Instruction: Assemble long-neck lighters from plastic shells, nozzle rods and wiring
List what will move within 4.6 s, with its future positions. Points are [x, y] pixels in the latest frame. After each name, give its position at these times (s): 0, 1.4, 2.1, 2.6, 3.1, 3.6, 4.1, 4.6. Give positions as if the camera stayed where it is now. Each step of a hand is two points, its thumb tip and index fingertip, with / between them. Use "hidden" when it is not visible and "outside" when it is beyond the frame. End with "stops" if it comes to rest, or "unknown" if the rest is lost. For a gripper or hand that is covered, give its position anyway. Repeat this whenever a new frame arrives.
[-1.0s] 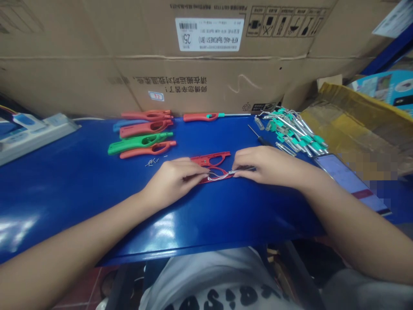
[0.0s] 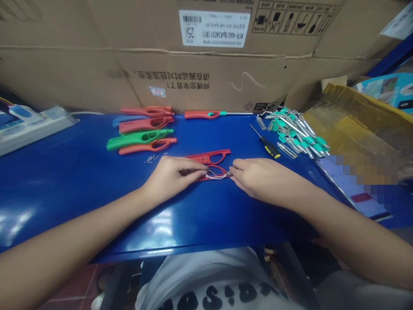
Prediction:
red lighter shell half with wiring: [210, 174] [210, 175] [205, 173] stops
left hand: [206, 173]/[209, 169] [208, 172]/[209, 167] [200, 173]/[206, 167] [196, 177]/[199, 174] [197, 181]/[207, 177] [199, 184]/[211, 182] [199, 186]/[213, 182] [204, 184]/[218, 178]
right hand: [242, 177]/[239, 181] [246, 178]/[242, 185] [228, 173]/[236, 174] [229, 172]/[234, 173] [222, 178]/[219, 178] [219, 183]/[226, 185] [225, 182]/[222, 180] [223, 171]/[221, 171]

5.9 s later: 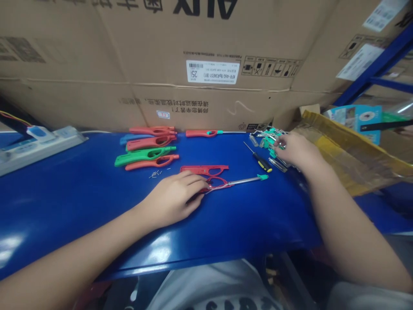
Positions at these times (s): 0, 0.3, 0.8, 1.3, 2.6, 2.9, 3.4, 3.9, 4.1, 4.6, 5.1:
red lighter shell half with wiring: [210, 184] [210, 185] [204, 190] [203, 188] [202, 192] [203, 196] [205, 192] [208, 189] stops
metal nozzle rod with green tip: [248, 180] [248, 180] hidden hidden hidden [239, 181] [236, 183] [239, 182] [241, 182] hidden hidden
green plastic trigger: hidden hidden [221, 180] [216, 183] [211, 190] [212, 194] [211, 193] [209, 189] [212, 188] stops
left hand: [202, 195]/[210, 191] [206, 195]/[209, 193] [204, 196]/[212, 186] [205, 192]/[208, 188] [206, 196]/[209, 181] [212, 202]/[213, 195] [210, 195]/[211, 190] [207, 191]/[209, 179] [207, 191]/[210, 179] [201, 194]/[210, 189] [202, 192]/[204, 191]
right hand: [276, 150]/[274, 148] [274, 154]/[275, 155] [229, 179]/[226, 182] [224, 182]/[225, 184] [222, 192]/[223, 194] [220, 195]/[221, 195] [229, 190]/[226, 183] [228, 186]/[230, 188] stops

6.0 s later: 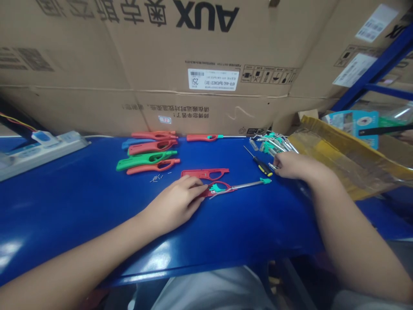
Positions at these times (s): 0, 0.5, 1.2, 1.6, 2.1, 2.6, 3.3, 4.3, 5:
red lighter shell half with wiring: [210, 190] [201, 192] [201, 195] [204, 193] stops
small clear gas cartridge: hidden [227, 174] [212, 195] [204, 176] [203, 182] [201, 186] [202, 188] stops
left hand: [203, 196]/[211, 189] [213, 195]/[215, 176] [213, 200]/[212, 200] [209, 185]/[208, 183] [209, 187]/[209, 185] [210, 187]/[211, 190] [210, 190]/[213, 189] [209, 187]/[211, 190] [212, 190]/[214, 190]
right hand: [278, 172]/[276, 170] [227, 178]/[228, 174] [221, 194]/[217, 193] [221, 197]/[216, 193] [218, 188]/[222, 187] [218, 188]/[219, 186] stops

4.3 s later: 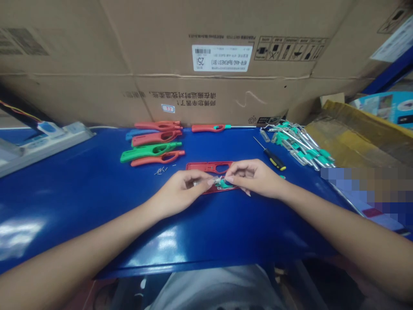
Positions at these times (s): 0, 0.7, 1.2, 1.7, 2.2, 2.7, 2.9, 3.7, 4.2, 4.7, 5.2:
left hand: [216, 181]/[218, 184] [219, 184]/[221, 184] [218, 185]/[222, 182] [218, 186]/[221, 185] [219, 187]/[222, 186] [219, 187]/[223, 188] [219, 186]/[222, 186] [219, 186]/[223, 185] [218, 181]/[221, 177] [220, 182]/[223, 180] [219, 183]/[222, 184]

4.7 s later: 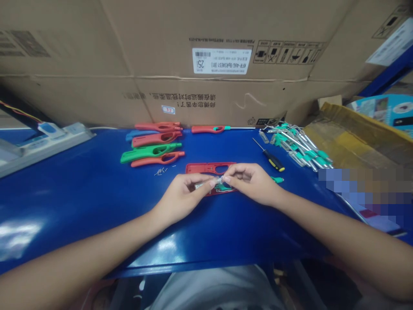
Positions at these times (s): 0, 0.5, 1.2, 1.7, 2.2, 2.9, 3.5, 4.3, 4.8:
small clear gas cartridge: [212, 182] [212, 183] [212, 181] [212, 181] [208, 184] [208, 190] stops
left hand: [219, 183]/[223, 181] [218, 184]/[222, 184] [218, 183]/[221, 183] [218, 182]/[220, 189] [212, 184]/[206, 183] [211, 191]/[208, 191] [204, 191]/[209, 191] [202, 192]/[204, 190] [204, 190]/[206, 192]
right hand: [221, 182]/[224, 182] [221, 181]/[226, 184] [221, 180]/[223, 181] [221, 181]/[224, 183] [225, 172]/[222, 173] [226, 171]/[223, 173] [225, 171]/[223, 173] [225, 172]/[223, 174] [229, 189]/[216, 184]

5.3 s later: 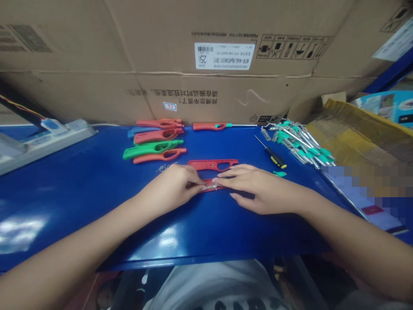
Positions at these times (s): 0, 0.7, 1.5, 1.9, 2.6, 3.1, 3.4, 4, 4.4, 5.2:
red lighter shell half with wiring: [210, 185] [211, 185] [211, 185] [212, 185] [211, 185] [212, 184] [213, 183] [216, 181] stops
metal nozzle rod with green tip: [262, 178] [263, 178] [262, 178] [263, 178] [264, 178] hidden hidden hidden hidden [253, 180]
left hand: [205, 187]/[209, 190] [206, 187]/[209, 189] [207, 188]/[210, 188] [207, 189]/[206, 188] [206, 187]/[205, 188] [205, 187]/[208, 186] [205, 187]/[205, 187] [212, 198]/[229, 187] [212, 198]/[228, 187] [212, 190]/[226, 188]
right hand: [234, 196]/[213, 186] [238, 201]/[213, 188] [236, 196]/[216, 189] [235, 197]/[216, 189] [235, 195]/[217, 189] [235, 183]/[227, 181] [235, 182]/[236, 185] stops

